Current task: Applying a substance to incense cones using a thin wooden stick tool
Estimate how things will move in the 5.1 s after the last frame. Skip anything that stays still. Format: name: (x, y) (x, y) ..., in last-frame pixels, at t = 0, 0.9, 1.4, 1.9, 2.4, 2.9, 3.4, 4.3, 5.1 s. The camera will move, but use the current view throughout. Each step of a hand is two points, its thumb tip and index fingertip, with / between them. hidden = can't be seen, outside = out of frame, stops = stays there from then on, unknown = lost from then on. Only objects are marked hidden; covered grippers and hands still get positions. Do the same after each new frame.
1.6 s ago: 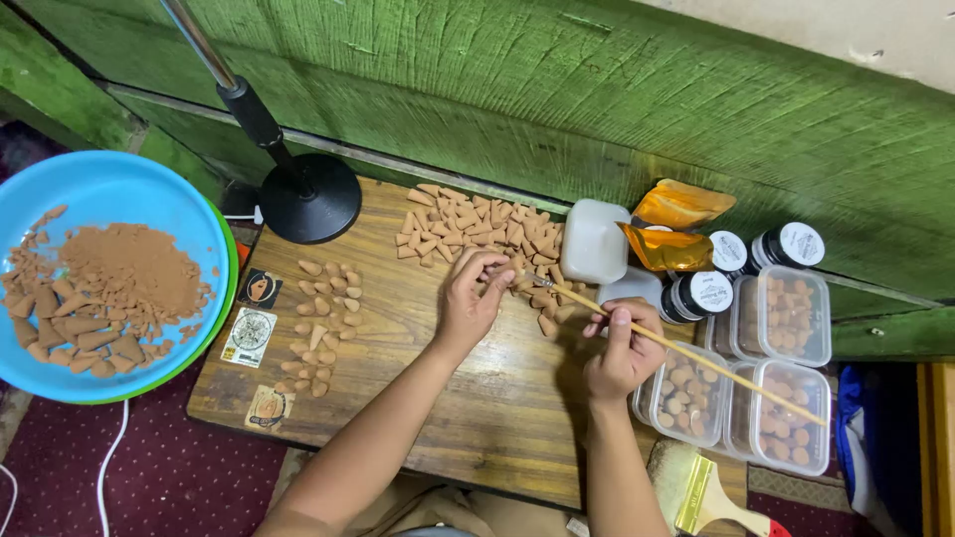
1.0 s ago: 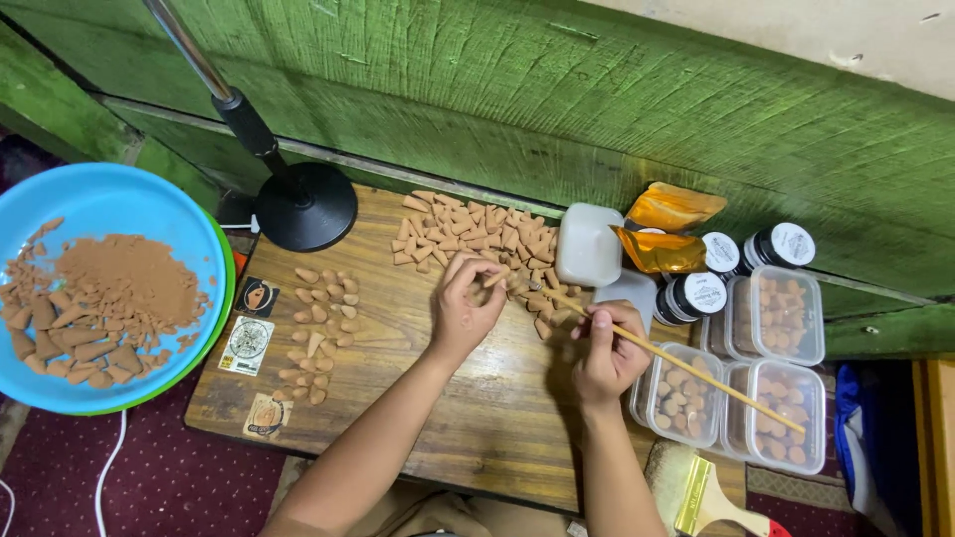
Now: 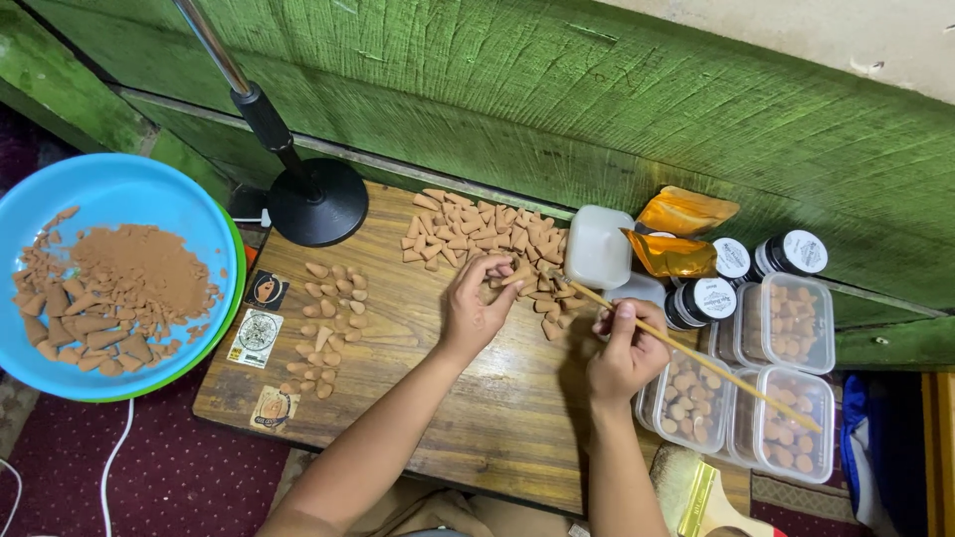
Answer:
thin long wooden brush: (685, 351) (666, 333) (622, 322) (462, 381) (442, 377) (445, 375) (585, 364) (636, 349) (656, 340)
brown incense cone: (516, 276) (513, 282) (451, 297) hidden hidden hidden hidden hidden hidden
left hand: (520, 282)/(512, 264) (505, 286)/(507, 275) (449, 309)/(452, 297) (337, 376)/(330, 372) (343, 364)/(335, 360) (342, 366)/(328, 350) (482, 322)/(477, 305) (520, 295)/(522, 286) (510, 293)/(511, 281)
right hand: (633, 305)/(617, 308) (621, 300)/(607, 303) (563, 298)/(549, 301) (419, 343)/(411, 334) (398, 342)/(389, 337) (405, 340)/(395, 335) (548, 316)/(540, 309) (603, 297)/(595, 289) (604, 301)/(592, 303)

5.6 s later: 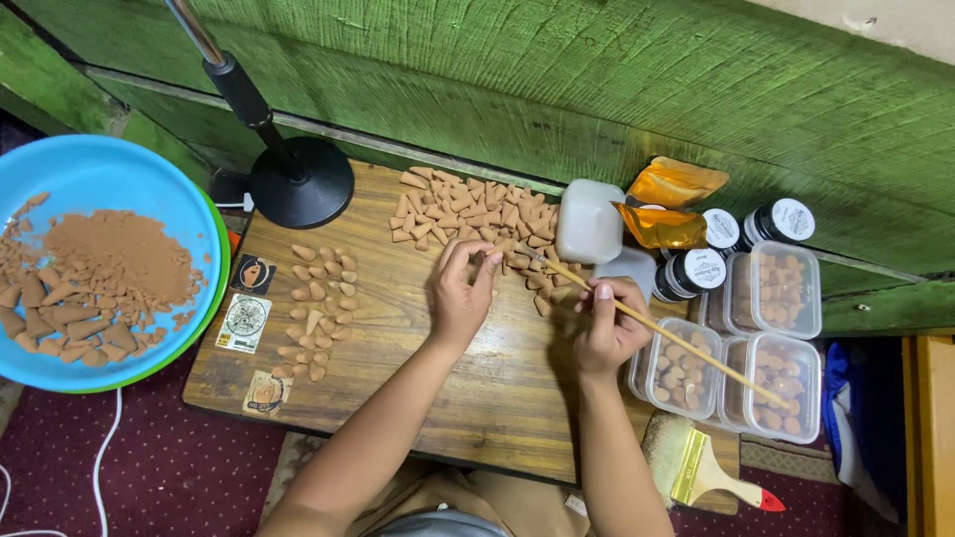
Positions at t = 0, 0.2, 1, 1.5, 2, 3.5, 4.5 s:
right hand: (605, 283)/(592, 285) (598, 277)/(585, 280) (586, 287)/(575, 289) (596, 287)/(580, 289) (594, 288)/(580, 289) (605, 285)/(591, 286) (604, 281)/(590, 285)

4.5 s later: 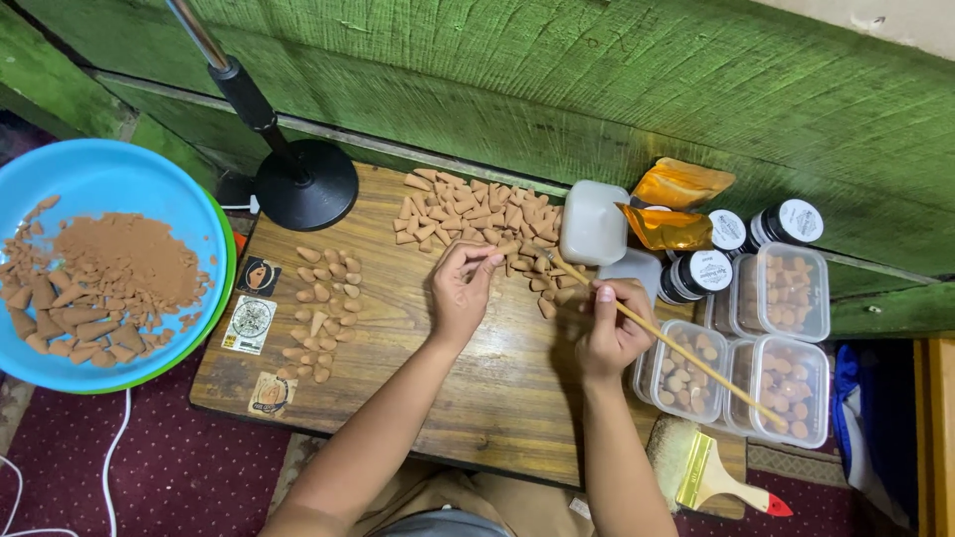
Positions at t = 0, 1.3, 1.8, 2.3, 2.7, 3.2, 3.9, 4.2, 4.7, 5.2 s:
thin long wooden brush: (661, 336) (660, 334) (652, 334) (651, 331) (659, 333) (650, 325) (651, 324) (650, 338) (652, 336) (637, 344)

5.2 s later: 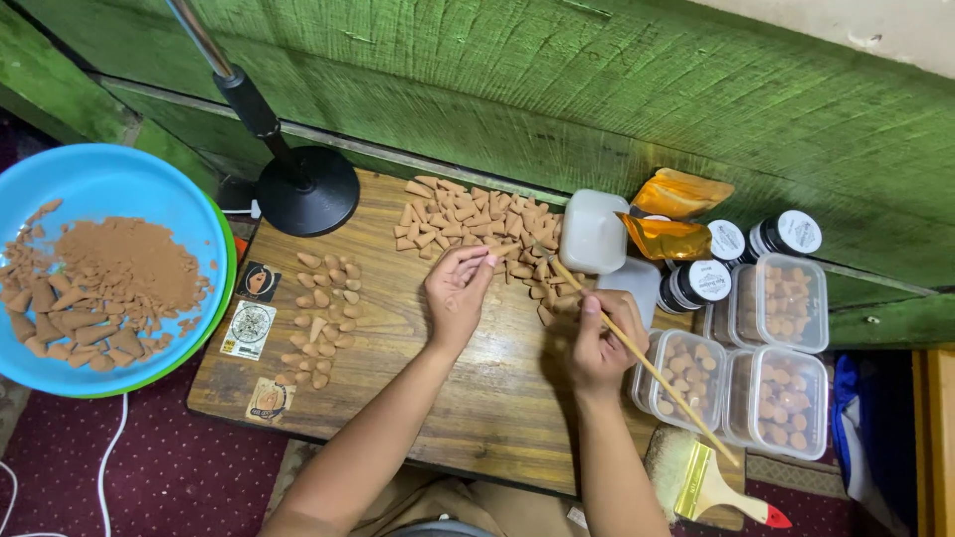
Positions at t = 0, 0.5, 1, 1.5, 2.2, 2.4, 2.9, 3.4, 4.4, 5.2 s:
thin long wooden brush: (636, 352) (650, 347) (656, 340) (654, 347) (655, 349) (658, 348) (656, 332) (658, 326) stops
left hand: (492, 260)/(487, 252) (500, 267)/(498, 260) (503, 267)/(499, 252) (505, 270)/(498, 264) (504, 269)/(505, 256) (503, 268)/(503, 256) (506, 267)/(506, 258) (503, 265)/(506, 262) (502, 262)/(499, 266) (509, 270)/(507, 266)
right hand: (592, 292)/(581, 293) (604, 291)/(592, 295) (598, 291)/(585, 295) (601, 303)/(587, 305) (607, 296)/(594, 300) (606, 299)/(592, 302) (607, 292)/(593, 294) (616, 293)/(602, 294) (607, 286)/(596, 287) (620, 291)/(605, 291)

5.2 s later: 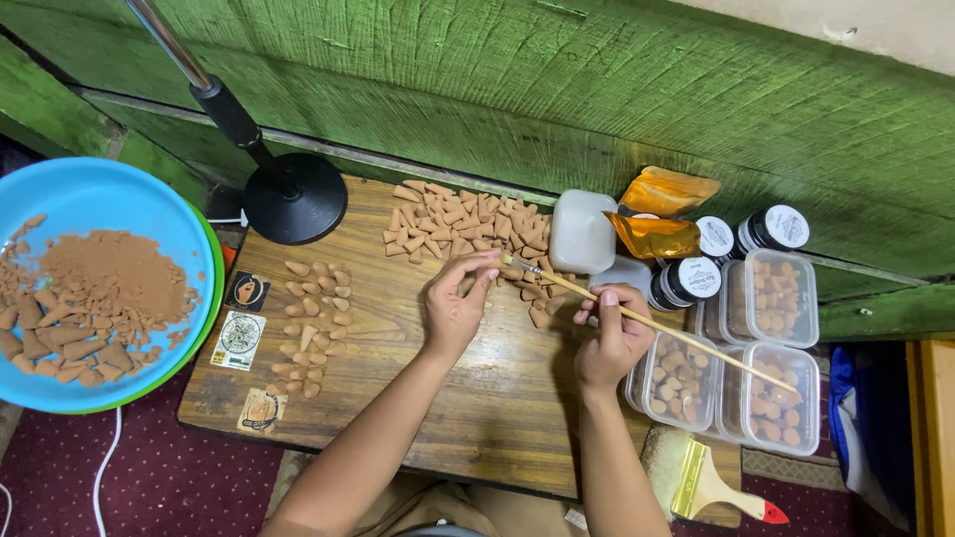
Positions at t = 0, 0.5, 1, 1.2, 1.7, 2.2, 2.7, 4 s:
thin long wooden brush: (649, 322) (649, 343) (649, 348) (651, 353) (652, 341) (629, 329) (534, 354) (483, 370)
left hand: (499, 273)/(497, 269) (496, 270)/(484, 254) (498, 270)/(488, 257) (498, 272)/(489, 262) (495, 269)/(488, 263) (487, 272)/(482, 263) (374, 361)/(374, 361) (324, 372)/(316, 373)
right hand: (610, 292)/(596, 292) (600, 294)/(587, 296) (592, 302)/(579, 304) (596, 296)/(583, 299) (598, 290)/(583, 296) (574, 296)/(564, 300) (464, 331)/(459, 341) (424, 340)/(417, 344)

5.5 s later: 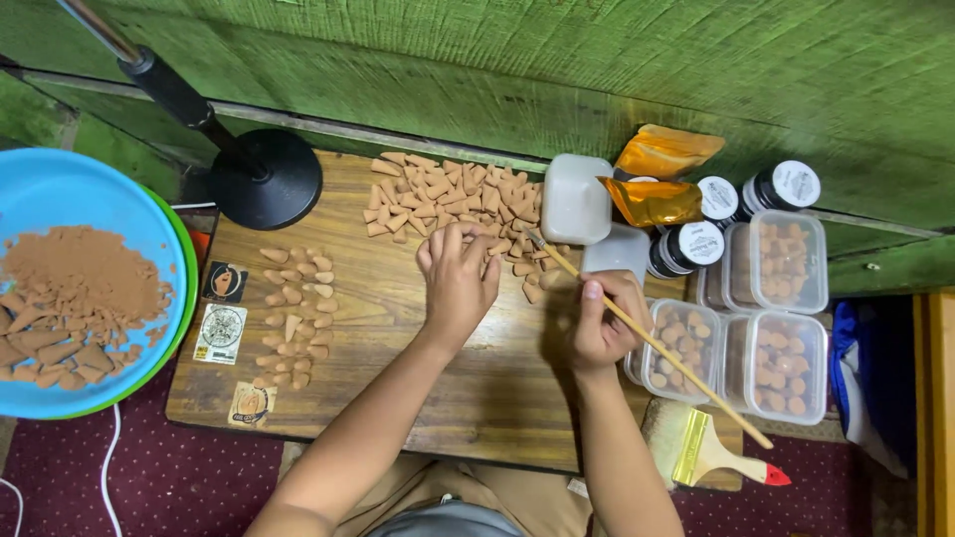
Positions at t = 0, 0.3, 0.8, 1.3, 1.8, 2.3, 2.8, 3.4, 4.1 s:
thin long wooden brush: (648, 339) (649, 332) (657, 336) (663, 338) (668, 341) (668, 335) (656, 332) (663, 334) (649, 343)
left hand: (494, 265)/(492, 250) (495, 259)/(498, 250) (495, 261)/(492, 251) (499, 254)/(493, 248) (498, 253)/(494, 245) (495, 252)/(497, 246) (499, 250)/(496, 238) (486, 245)/(477, 228) (491, 249)/(493, 225)
right hand: (593, 279)/(580, 280) (583, 286)/(573, 288) (596, 279)/(585, 284) (598, 289)/(587, 291) (608, 285)/(596, 286) (614, 283)/(600, 283) (599, 287)/(584, 289) (598, 287)/(585, 290) (585, 297)/(576, 294)

